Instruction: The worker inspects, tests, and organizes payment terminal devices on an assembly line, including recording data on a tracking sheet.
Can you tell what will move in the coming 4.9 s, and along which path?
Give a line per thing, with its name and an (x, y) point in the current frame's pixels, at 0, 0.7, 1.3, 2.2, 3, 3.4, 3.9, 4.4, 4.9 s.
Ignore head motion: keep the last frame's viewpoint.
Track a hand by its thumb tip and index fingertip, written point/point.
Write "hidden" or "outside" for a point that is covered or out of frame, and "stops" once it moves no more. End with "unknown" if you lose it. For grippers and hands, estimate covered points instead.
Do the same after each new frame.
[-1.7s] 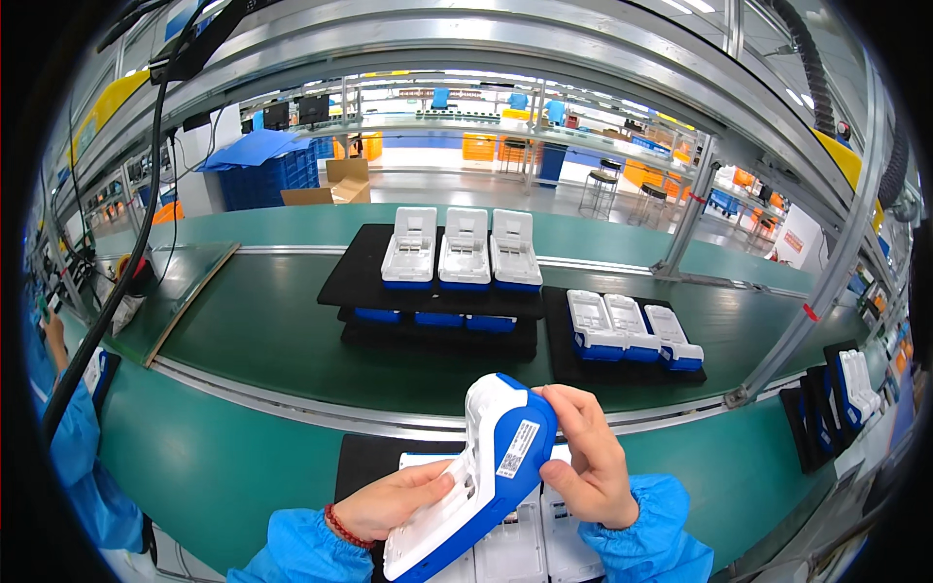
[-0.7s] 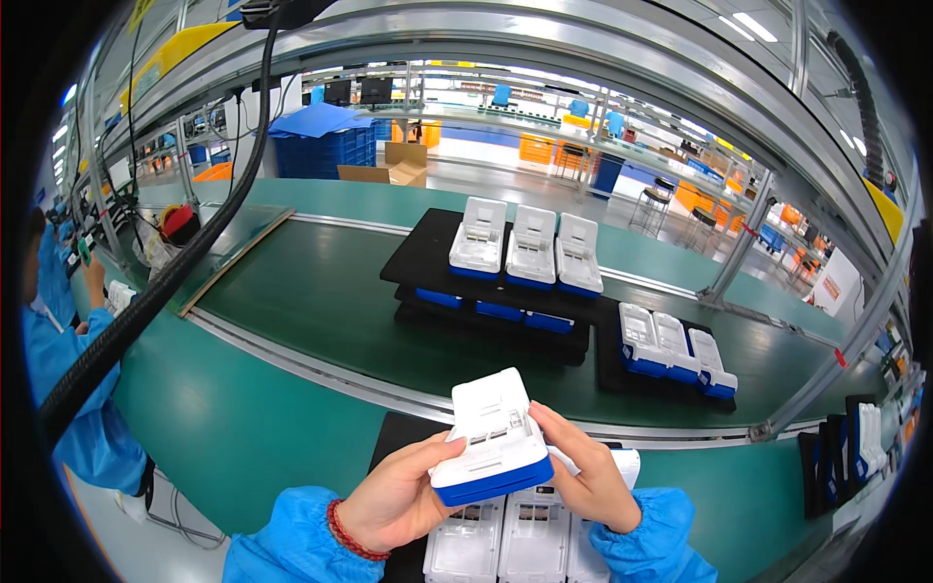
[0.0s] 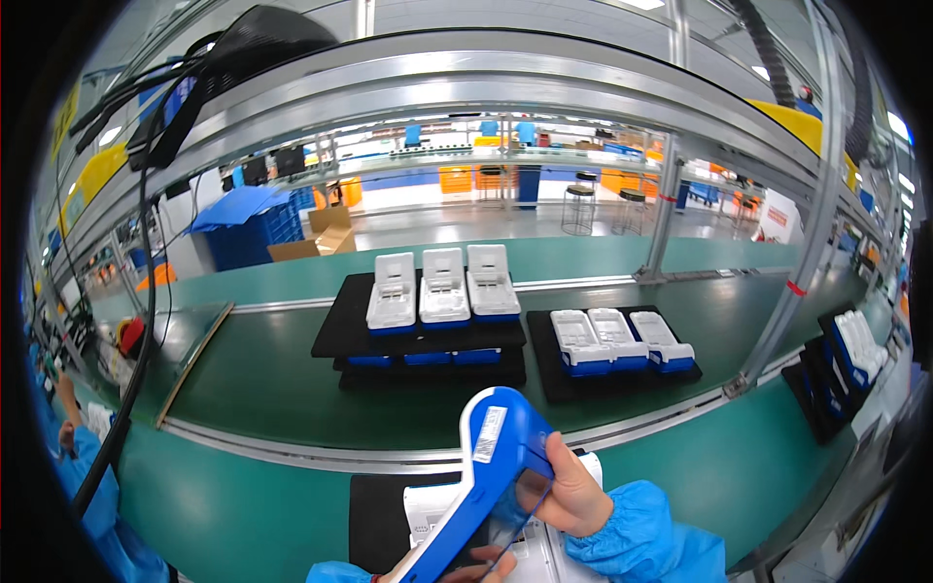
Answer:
blue and white payment terminal: (474, 496) (496, 486) (494, 478) (405, 508) (361, 539) (363, 528) stops
blue and white payment terminal: (430, 514) (430, 514) (430, 514) (430, 514) (438, 541) (508, 521) (553, 497) (549, 502) (520, 486)
left hand: (432, 524)/(504, 543) (386, 515)/(468, 510) (418, 498)/(500, 503) (368, 581)/(416, 521) outside/(352, 543) outside/(396, 513) outside/(509, 487) outside/(495, 486) (506, 572)/(483, 485)
right hand: (548, 436)/(501, 425) (562, 419)/(532, 394) (561, 400)/(529, 386) (524, 453)/(522, 385) (457, 522)/(447, 464) (530, 505)/(537, 426) (566, 473)/(575, 404) (556, 483)/(556, 420) (530, 456)/(531, 396)

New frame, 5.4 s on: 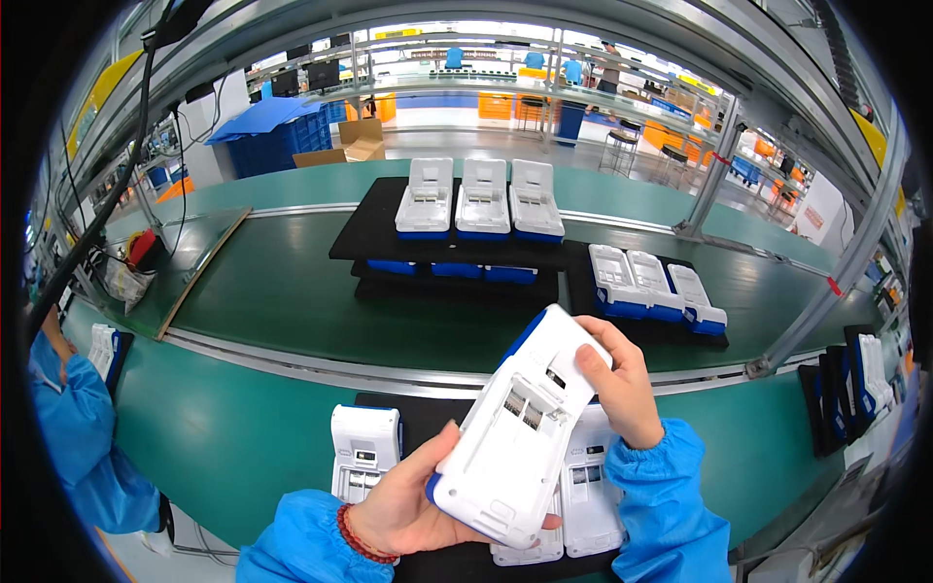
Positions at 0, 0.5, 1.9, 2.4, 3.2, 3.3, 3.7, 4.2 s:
blue and white payment terminal: (520, 426) (495, 437) (524, 458) (526, 443) (528, 416) (533, 438) (503, 474) (477, 469)
left hand: (450, 415)/(526, 426) (417, 422)/(511, 418) (471, 470)/(489, 442) (469, 441)/(465, 402) (444, 440)/(435, 413) (453, 463)/(442, 434) (445, 517)/(474, 412) (415, 497)/(455, 418)
right hand: (574, 352)/(569, 326) (539, 371)/(522, 366) (567, 516)/(608, 378) (531, 498)/(587, 406) (566, 461)/(596, 357) (565, 456)/(591, 371) (600, 548)/(564, 457) (542, 509)/(552, 408)

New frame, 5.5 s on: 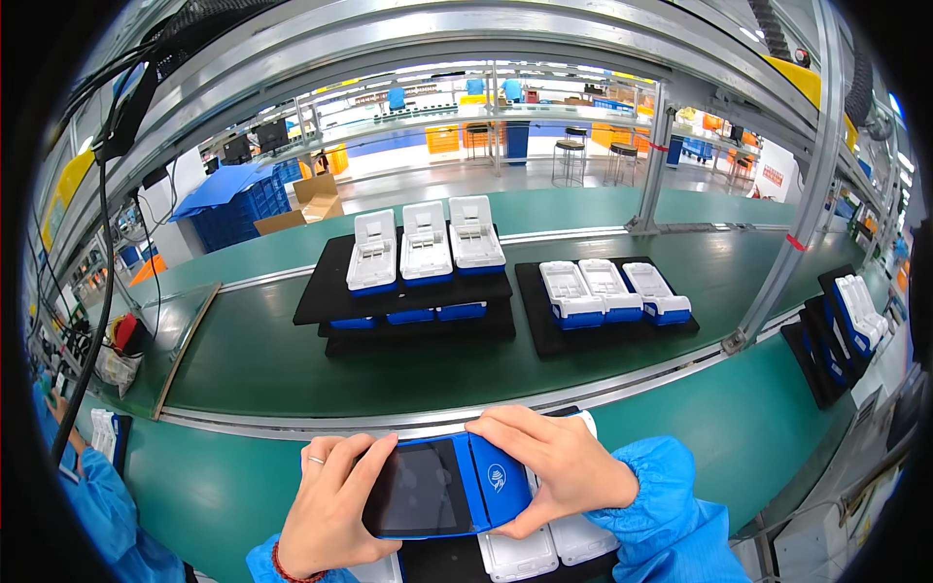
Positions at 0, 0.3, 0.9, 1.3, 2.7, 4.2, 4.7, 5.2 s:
blue and white payment terminal: (430, 485) (430, 492) (442, 516) (448, 551) (403, 495) (438, 505) (446, 495) (445, 487)
left hand: (394, 536)/(395, 448) (395, 531)/(394, 447) (400, 540)/(398, 476) (411, 582)/(396, 507) (371, 521)/(371, 515) (417, 530)/(362, 469) (437, 517)/(384, 437) (411, 487)/(376, 435)
right hand: (499, 517)/(480, 428) (499, 522)/(486, 436) (504, 538)/(489, 456) outside/(518, 513) (480, 532)/(514, 473) (585, 422)/(536, 433) (623, 446)/(558, 446) (620, 434)/(555, 429)

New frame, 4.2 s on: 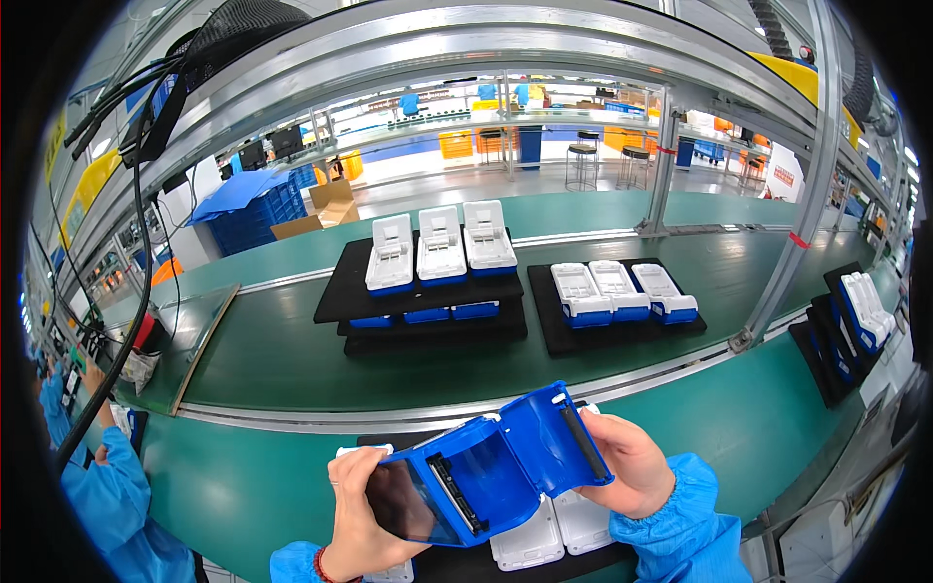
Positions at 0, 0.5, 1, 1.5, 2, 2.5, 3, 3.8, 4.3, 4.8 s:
blue and white payment terminal: (449, 488) (457, 478) stops
left hand: (428, 516)/(378, 454) (448, 503)/(400, 423) (424, 473)/(393, 420) (427, 485)/(392, 420) (424, 485)/(397, 421) (432, 477)/(394, 420) (432, 474)/(397, 421) (421, 489)/(417, 436) stops
right hand: (588, 410)/(542, 420) (623, 431)/(562, 432) (620, 420)/(560, 416) (613, 404)/(567, 405) (616, 411)/(564, 399) (626, 427)/(563, 423) (609, 435)/(572, 437) (533, 469)/(526, 409) (524, 480)/(526, 420) (530, 485)/(524, 418)

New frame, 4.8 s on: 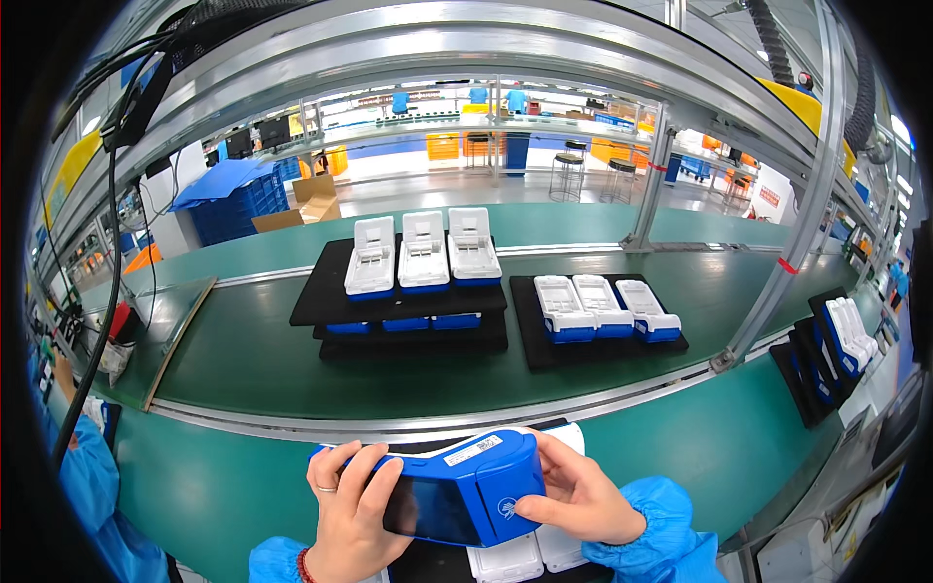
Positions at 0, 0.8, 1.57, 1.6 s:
blue and white payment terminal: (361, 571) (361, 571) (265, 521) (264, 519)
blue and white payment terminal: (437, 493) (454, 495) (415, 531) (414, 528)
left hand: (400, 501)/(397, 460) (417, 550)/(352, 469) (257, 545)/(296, 482) (237, 536)/(303, 479)
right hand: (513, 507)/(506, 438) (527, 473)/(515, 423) (384, 473)/(391, 467) (380, 467)/(389, 463)

